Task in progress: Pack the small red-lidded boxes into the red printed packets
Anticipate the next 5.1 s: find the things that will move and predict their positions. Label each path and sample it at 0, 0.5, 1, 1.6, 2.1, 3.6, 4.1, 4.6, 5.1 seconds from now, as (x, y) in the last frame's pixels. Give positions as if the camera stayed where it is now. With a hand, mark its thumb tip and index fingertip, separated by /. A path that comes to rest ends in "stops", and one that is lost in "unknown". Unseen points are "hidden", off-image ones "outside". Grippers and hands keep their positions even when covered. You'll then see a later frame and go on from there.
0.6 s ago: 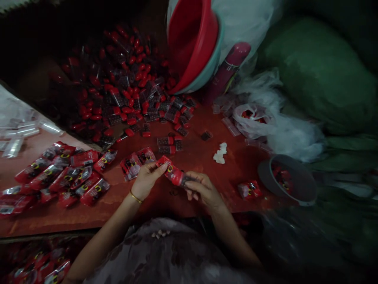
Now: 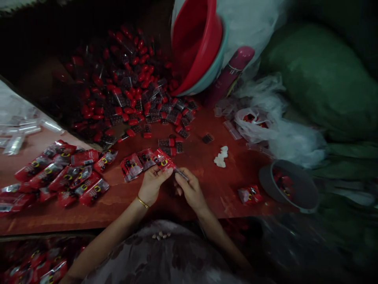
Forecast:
red printed packet: (165, 163) (163, 161) (162, 163) (99, 156) (89, 157) stops
red printed packet: hidden hidden hidden hidden hidden (151, 160) (156, 162) (160, 164) (165, 162)
small red-lidded clear box: (180, 174) (174, 171) (168, 172) hidden hidden hidden hidden hidden hidden
small red-lidded clear box: (168, 151) (168, 151) (168, 151) (168, 157) (175, 161) (177, 160) (183, 168) (179, 178) (178, 175)
left hand: (173, 169)/(171, 166) (169, 167)/(170, 171) (166, 166)/(167, 171) (87, 153)/(102, 152) (138, 166)/(135, 160) (155, 160)/(150, 163) (159, 160)/(157, 162) (163, 164)/(161, 164) (169, 169)/(164, 167)
right hand: (176, 175)/(175, 178) (174, 175)/(172, 174) (167, 176)/(167, 179) (172, 161)/(166, 152) (175, 168)/(171, 162) (172, 161)/(173, 157) (183, 171)/(185, 168) (178, 181)/(178, 180) (177, 175)/(175, 174)

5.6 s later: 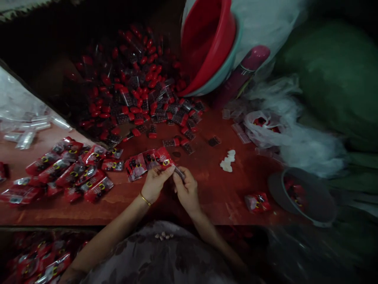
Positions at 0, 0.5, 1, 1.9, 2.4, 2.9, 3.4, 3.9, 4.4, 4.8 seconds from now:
red printed packet: (165, 160) (157, 164) (35, 172) stops
red printed packet: hidden hidden hidden (148, 157) (156, 161) (165, 162) (166, 162) (172, 169) (172, 171) (168, 169)
small red-lidded clear box: (178, 172) (166, 174) hidden hidden hidden hidden hidden hidden hidden hidden
small red-lidded clear box: (188, 146) (188, 146) (187, 155) (192, 165) (192, 165) (192, 165) (195, 165) (183, 187) (182, 183) (179, 184)
left hand: (173, 167)/(173, 170) (164, 172)/(166, 176) (72, 163)/(93, 157) (150, 165)/(151, 160) (161, 166)/(160, 167) (169, 162)/(165, 162) (166, 158)/(164, 162) (173, 168)/(171, 169) (173, 168)/(172, 165) (177, 174)/(173, 173)
right hand: (174, 175)/(173, 173) (163, 174)/(167, 179) (188, 159)/(185, 150) (162, 173)/(161, 165) (165, 167)/(162, 174) (173, 165)/(171, 174) (196, 171)/(195, 164) (190, 185)/(183, 186) (189, 183)/(183, 181) (183, 183)/(177, 180)

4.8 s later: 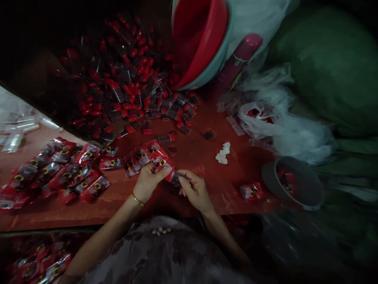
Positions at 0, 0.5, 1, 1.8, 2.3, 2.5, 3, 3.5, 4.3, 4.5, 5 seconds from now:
red printed packet: (164, 164) (162, 163) (161, 163) (166, 158) (165, 156) (158, 153) (149, 156) (156, 159) (114, 178) (89, 192) (15, 236)
small red-lidded clear box: (175, 178) (172, 179) (178, 175) (179, 170) (177, 165) (173, 164) (168, 169) (171, 170) hidden hidden hidden
left hand: (173, 168)/(169, 168) (165, 164)/(166, 167) (172, 169)/(169, 168) (176, 167)/(176, 170) (174, 167)/(176, 168) (167, 161)/(172, 170) (162, 156)/(166, 157) (170, 164)/(175, 160) (128, 179)/(137, 182) (55, 190)/(79, 187) (141, 160)/(141, 152)
right hand: (179, 178)/(174, 175) (177, 178)/(171, 176) (178, 177)/(174, 171) (178, 171)/(173, 169) (177, 165)/(174, 164) (173, 166)/(170, 165) (168, 171)/(165, 168) (169, 173)/(166, 173) (155, 178)/(159, 171) (158, 167)/(160, 161) (168, 146)/(164, 138)

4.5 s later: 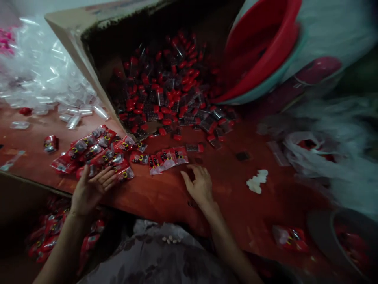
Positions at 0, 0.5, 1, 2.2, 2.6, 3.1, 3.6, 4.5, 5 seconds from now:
red printed packet: (127, 177) (64, 193) stops
red printed packet: hidden hidden hidden (185, 157) (188, 159) (193, 163) (198, 162) (185, 158) (191, 163)
small red-lidded clear box: (196, 148) (196, 151) (200, 162) (206, 160) (210, 166) (210, 183) (209, 181) (201, 176) (200, 175)
left hand: (98, 166)/(113, 170) (168, 162)/(168, 153) (175, 161)/(176, 156) (192, 159)/(184, 160) (193, 157)/(188, 160) (197, 161)/(192, 165) (205, 168)/(200, 166) (201, 166)/(200, 166) (203, 169)/(203, 171)
right hand: (183, 173)/(186, 168) (196, 155)/(193, 146) (201, 166)/(202, 155) (199, 160)/(201, 157) (210, 171)/(216, 165) (214, 188)/(211, 184) (206, 182)/(204, 178) (200, 177)/(197, 174) (196, 178)/(195, 177)

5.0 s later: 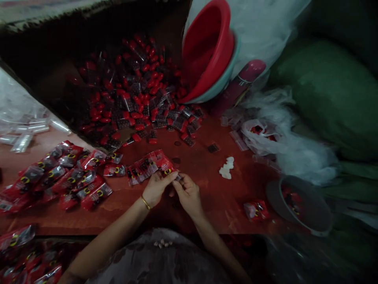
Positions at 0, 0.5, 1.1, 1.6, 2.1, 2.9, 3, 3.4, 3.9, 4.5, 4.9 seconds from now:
red printed packet: (166, 166) (102, 171) hidden hidden hidden hidden hidden hidden hidden hidden hidden
red printed packet: hidden hidden hidden hidden hidden (160, 162) (161, 163) (165, 168) (160, 176) (165, 176) (163, 174)
small red-lidded clear box: hidden hidden hidden hidden hidden (191, 169) (191, 169) (191, 169) (190, 171) (182, 196) (176, 189)
left hand: (177, 171)/(178, 172) (110, 170)/(116, 165) (150, 168)/(152, 158) (153, 169)/(155, 160) (151, 166)/(152, 160) (159, 167)/(158, 166) (162, 169)/(161, 172) (167, 175)/(166, 176) (162, 170)/(157, 173) (163, 170)/(161, 174) (166, 175)/(165, 175)
right hand: (173, 180)/(173, 179) (135, 145)/(140, 131) (146, 128)/(145, 116) (175, 145)/(168, 132) (175, 167)/(171, 159) (167, 170)/(164, 175) (167, 172)/(163, 175) (170, 174)/(168, 184) (194, 173)/(183, 164) (185, 195)/(180, 196) (180, 187)/(176, 189)

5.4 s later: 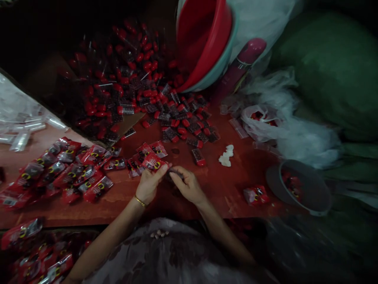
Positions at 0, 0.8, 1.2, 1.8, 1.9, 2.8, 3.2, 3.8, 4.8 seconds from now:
red printed packet: (154, 163) (154, 160) (151, 164) (74, 185) stops
red printed packet: hidden hidden hidden hidden hidden (148, 154) (157, 152) (158, 154) (162, 160)
small red-lidded clear box: (171, 170) (165, 168) (157, 170) hidden hidden hidden hidden hidden hidden
small red-lidded clear box: (198, 157) (198, 157) (198, 157) (195, 158) (193, 157) (192, 161) (198, 158) hidden (196, 166)
left hand: (168, 165)/(168, 165) (163, 163)/(165, 167) (158, 166)/(159, 176) (125, 161)/(129, 156) (149, 158)/(147, 150) (152, 158)/(154, 153) (159, 159)/(156, 152) (160, 156)/(155, 160) (162, 159)/(157, 164)
right hand: (171, 172)/(167, 173) (166, 171)/(165, 173) (158, 170)/(166, 174) (195, 158)/(196, 151) (192, 159)/(194, 151) (183, 160)/(183, 155) (167, 156)/(164, 163) (185, 155)/(185, 152) (194, 169)/(196, 162)

